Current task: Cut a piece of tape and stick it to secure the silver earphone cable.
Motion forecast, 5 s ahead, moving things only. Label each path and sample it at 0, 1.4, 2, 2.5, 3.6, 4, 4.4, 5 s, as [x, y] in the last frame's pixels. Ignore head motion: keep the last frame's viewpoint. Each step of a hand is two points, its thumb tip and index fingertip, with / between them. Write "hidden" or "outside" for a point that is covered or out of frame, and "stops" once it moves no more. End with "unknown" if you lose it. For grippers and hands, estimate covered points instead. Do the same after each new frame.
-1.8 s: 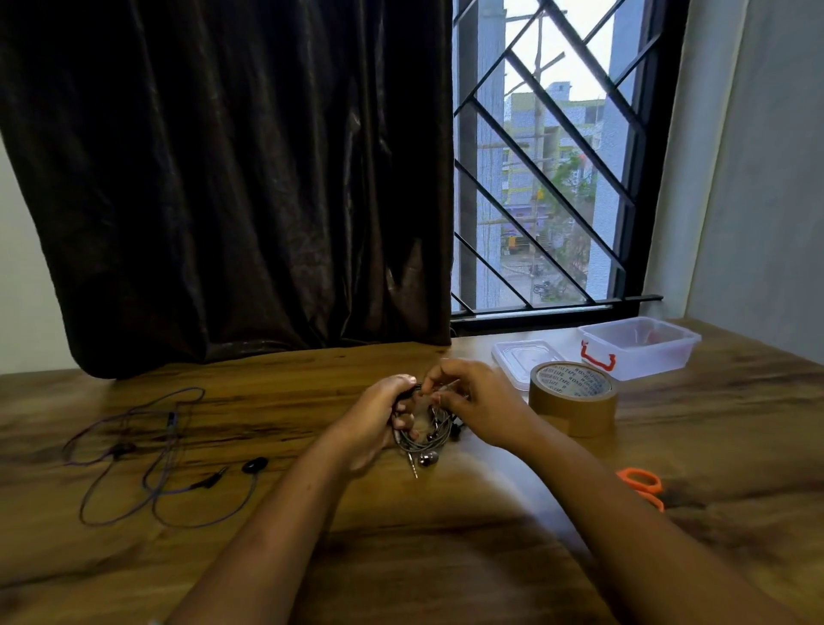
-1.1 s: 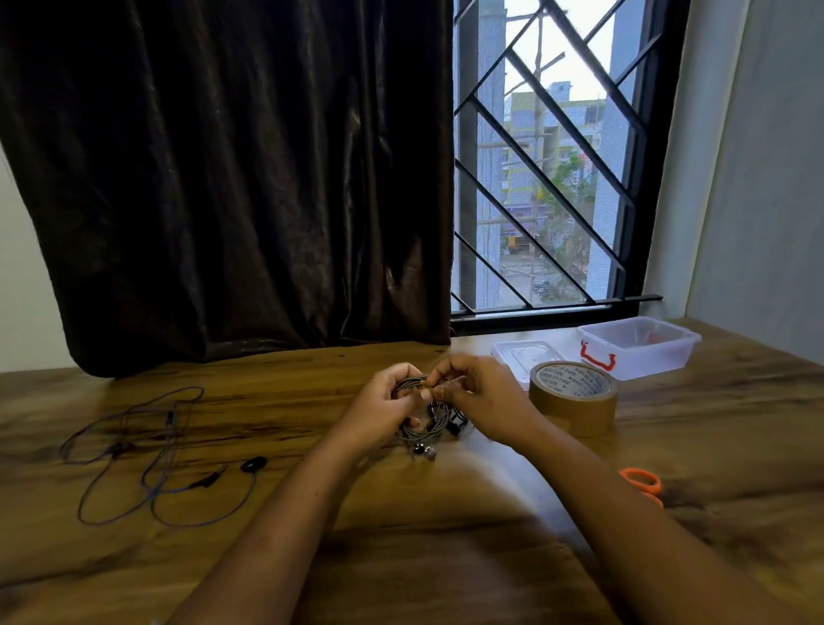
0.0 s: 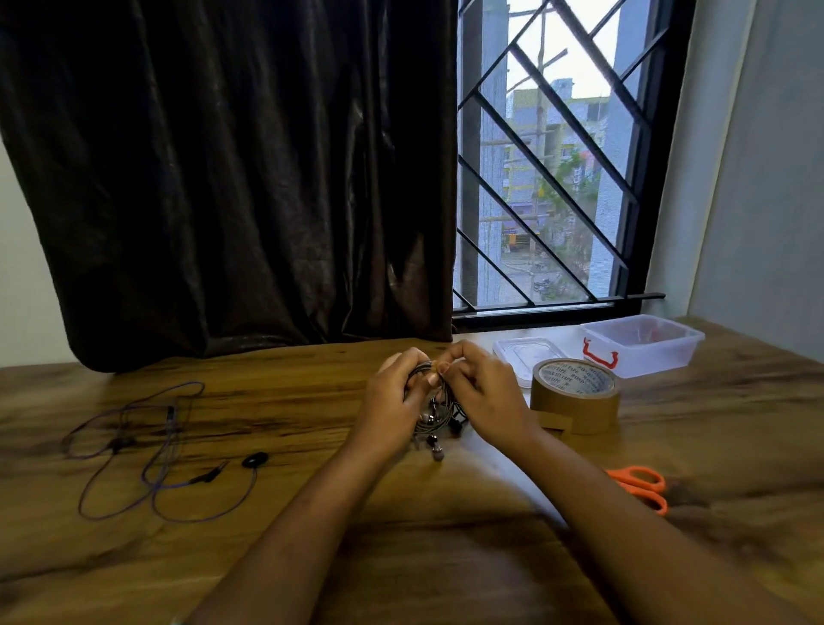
silver earphones: [431, 411] [428, 405] [432, 405] [422, 402] [454, 416] [461, 436] [485, 456] [485, 465]
brown tape roll: [575, 394] [575, 394] [575, 394] [575, 394] [575, 394] [580, 392] [571, 392] [542, 414]
left hand: [434, 370]/[435, 376] [433, 374]/[441, 350] [433, 376]/[440, 365] [415, 368]/[425, 363] [454, 379]/[455, 395] [461, 385]/[463, 406] [491, 412]/[494, 427] [496, 422]/[500, 434]
right hand: [441, 362]/[438, 367] [439, 365]/[432, 372] [440, 370]/[428, 376] [430, 371]/[425, 368] [497, 383]/[479, 359] [546, 420]/[533, 410] [537, 423]/[531, 424] [555, 406]/[521, 381]

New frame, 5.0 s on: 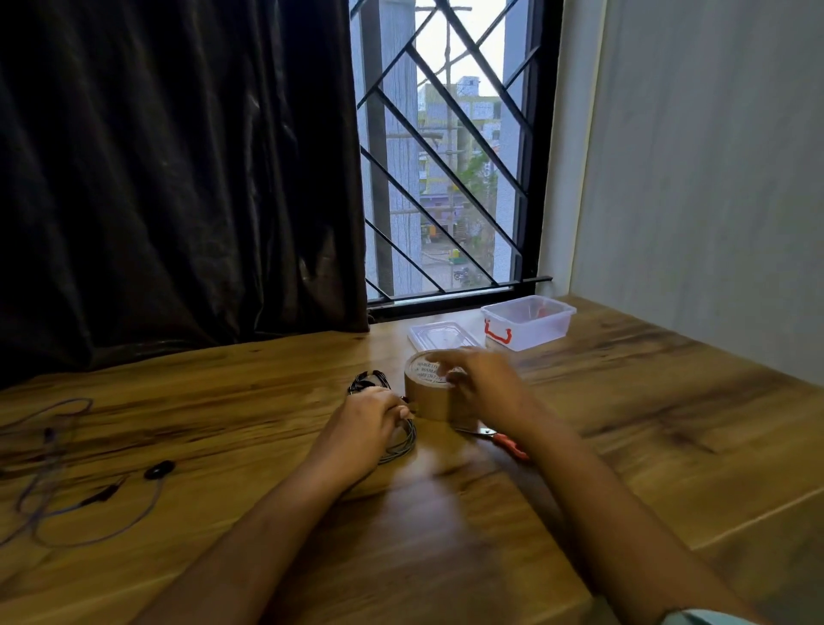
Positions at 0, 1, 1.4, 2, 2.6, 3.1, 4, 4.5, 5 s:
silver earphones: [398, 439] [378, 445] [375, 446] [371, 447] [370, 447] [368, 449] [365, 449] [365, 449] [356, 448]
orange-handled scissors: [502, 441] [460, 451] [430, 455] [428, 433] [435, 436] [422, 433] [421, 431] [426, 437] [428, 446]
small piece of brown tape: hidden [396, 407] [394, 408] [393, 407] [393, 407] [389, 406] [386, 407] [386, 408] [375, 410]
left hand: [405, 399]/[410, 410] [390, 408]/[391, 426] [390, 409]/[388, 430] [390, 409]/[390, 429] [388, 408]/[386, 429] [389, 410]/[388, 431] [386, 405]/[385, 428] [386, 405]/[385, 426] [379, 405]/[376, 428]
right hand: [455, 379]/[426, 361] [460, 455]/[464, 448] [422, 457]/[440, 462] [409, 407]/[430, 443] [419, 421]/[437, 440] [407, 413]/[428, 443] [406, 407]/[418, 440] [412, 424]/[427, 444] [420, 446]/[433, 454]

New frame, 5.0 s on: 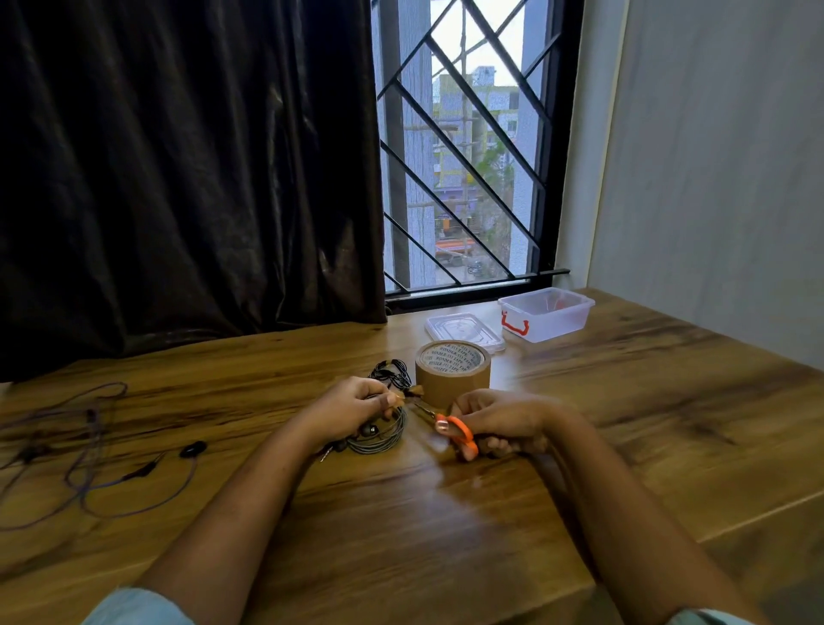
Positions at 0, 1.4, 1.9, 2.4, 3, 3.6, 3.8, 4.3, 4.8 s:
silver earphones: [377, 433] [377, 397] [366, 397] [368, 393] [373, 383] [372, 379] [371, 378] [368, 382] [365, 374]
orange-handled scissors: [449, 429] [501, 377] stops
small piece of brown tape: [395, 397] [382, 345] [374, 359] [380, 357] [386, 351] [384, 348] [380, 346] stops
left hand: [399, 392]/[396, 414] [381, 354]/[390, 367] [364, 349]/[372, 369] [377, 359]/[383, 369] [379, 356]/[387, 355] [373, 351]/[384, 334] [373, 350]/[381, 339] [367, 346]/[367, 346] [371, 349]/[376, 344]
right hand: [440, 432]/[452, 440] [392, 337]/[385, 339] [376, 354]/[378, 355] [380, 357]/[382, 355] [384, 345]/[380, 353] [379, 345]/[369, 348] [378, 344]/[378, 349] [366, 352]/[363, 338] [377, 346]/[374, 336]

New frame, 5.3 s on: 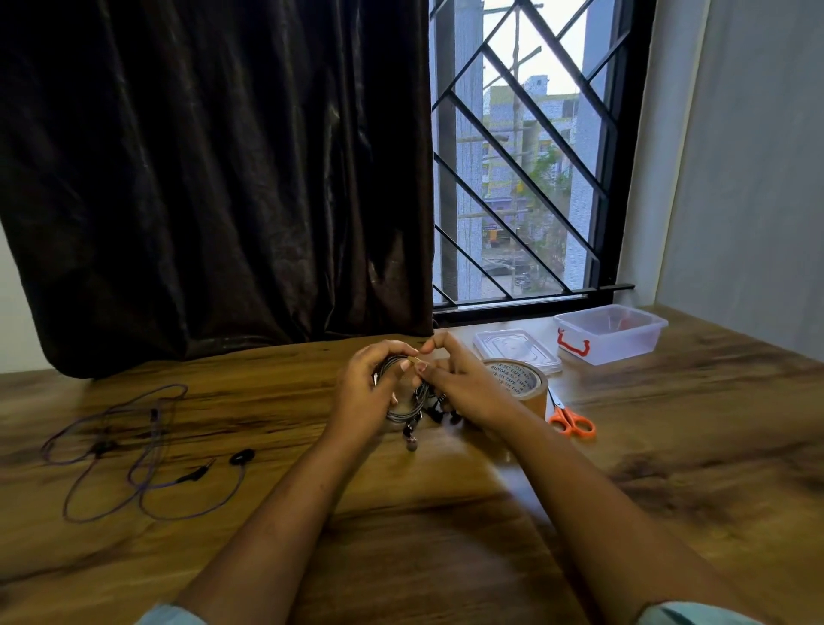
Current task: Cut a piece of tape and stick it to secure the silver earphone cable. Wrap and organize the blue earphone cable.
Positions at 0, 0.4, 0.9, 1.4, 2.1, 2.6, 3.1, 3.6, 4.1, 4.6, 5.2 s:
silver earphones: [403, 393] [392, 404] [403, 403] [387, 404] [385, 406] [412, 406] [415, 404] stops
brown tape roll: [519, 388] [529, 388] [557, 380] stops
blue earphones: [144, 456] [144, 456] [144, 456] [144, 456] [144, 456] [144, 456] [144, 456] [115, 453] [152, 458] [170, 440] [288, 420]
black earphones: [442, 407] [442, 407] [442, 407] [442, 407] [445, 393] [447, 387] [461, 388] [474, 389] stops
small piece of brown tape: [415, 361] [392, 377] [400, 372] [382, 377] [377, 393] [399, 389] hidden hidden hidden hidden hidden
left hand: [405, 358]/[417, 348] [379, 374]/[390, 367] [390, 373]/[409, 360] [369, 383]/[371, 370] [366, 388]/[360, 390] [397, 406]/[396, 393] [394, 398]/[399, 388] [206, 451]/[202, 437] [216, 479]/[233, 465] [290, 439]/[309, 421] [294, 364]/[302, 342]
right hand: [417, 362]/[418, 353] [463, 376]/[448, 350] [433, 363]/[429, 361] [391, 404]/[407, 397] [407, 377]/[409, 378] [447, 384]/[465, 381] [436, 384]/[439, 375] [343, 445]/[345, 446] [255, 483]/[265, 472] [301, 401]/[293, 416] [325, 373]/[312, 382]

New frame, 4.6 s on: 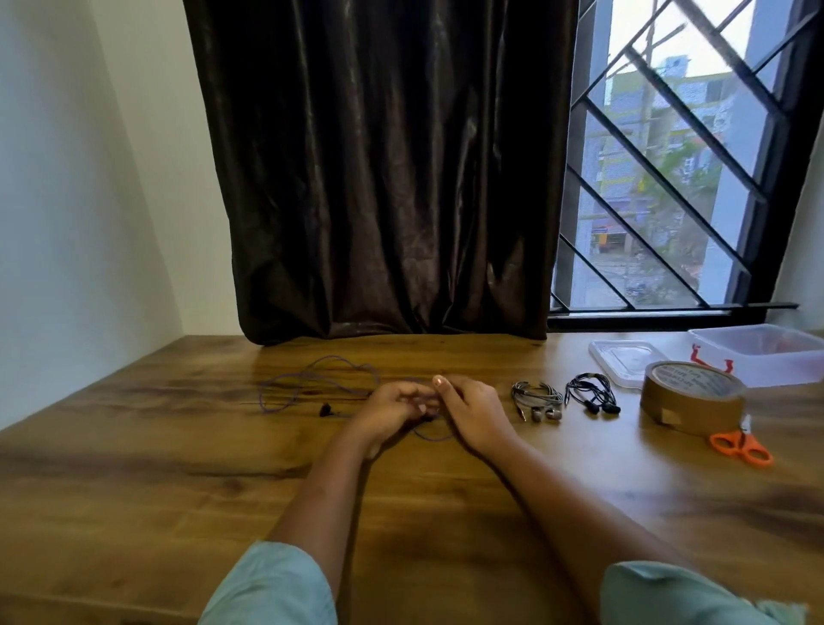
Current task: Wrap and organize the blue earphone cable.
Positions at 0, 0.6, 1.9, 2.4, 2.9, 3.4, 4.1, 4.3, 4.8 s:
blue earphones: [348, 393] [432, 394] [419, 404] [425, 413] [444, 391] [454, 413] [446, 409] [442, 410] [439, 431]
left hand: [424, 410]/[439, 398] [431, 349]/[437, 330] [432, 345]/[450, 363] [442, 344]/[452, 352] [427, 388]/[423, 368] [448, 349]/[457, 361] [391, 361]/[369, 315] [386, 367]/[376, 351] [458, 345]/[461, 352]
right hand: [437, 380]/[428, 392] [457, 359]/[447, 365] [445, 370]/[427, 383] [450, 380]/[442, 380] [499, 337]/[488, 340] [474, 350]/[461, 347] [474, 344]/[457, 346] [481, 343]/[465, 343] [463, 345]/[453, 341]

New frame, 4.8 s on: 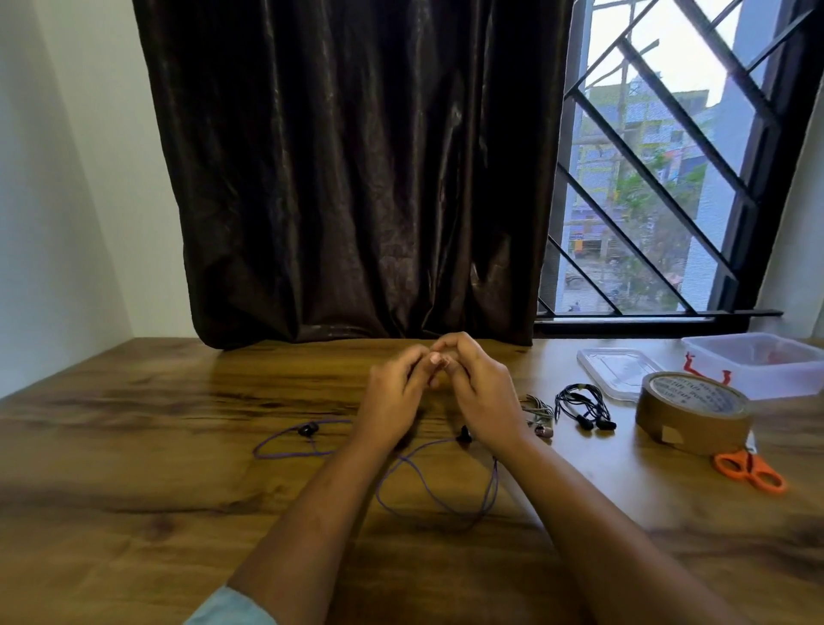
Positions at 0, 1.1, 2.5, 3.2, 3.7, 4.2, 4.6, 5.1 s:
blue earphones: [415, 457] [450, 429] [441, 458] [426, 450] [437, 449] [445, 441] [412, 444] [445, 441]
left hand: [438, 355]/[441, 363] [400, 342]/[394, 364] [436, 355]/[435, 369] [407, 326]/[404, 297] [406, 364]/[422, 329] [440, 352]/[471, 346] [388, 332]/[392, 310] [436, 365]/[460, 365]
right hand: [445, 355]/[433, 351] [535, 346]/[523, 325] [445, 371]/[433, 367] [421, 389]/[423, 392] [444, 358]/[459, 373] [474, 344]/[473, 353] [402, 400]/[409, 413] [446, 358]/[456, 364]

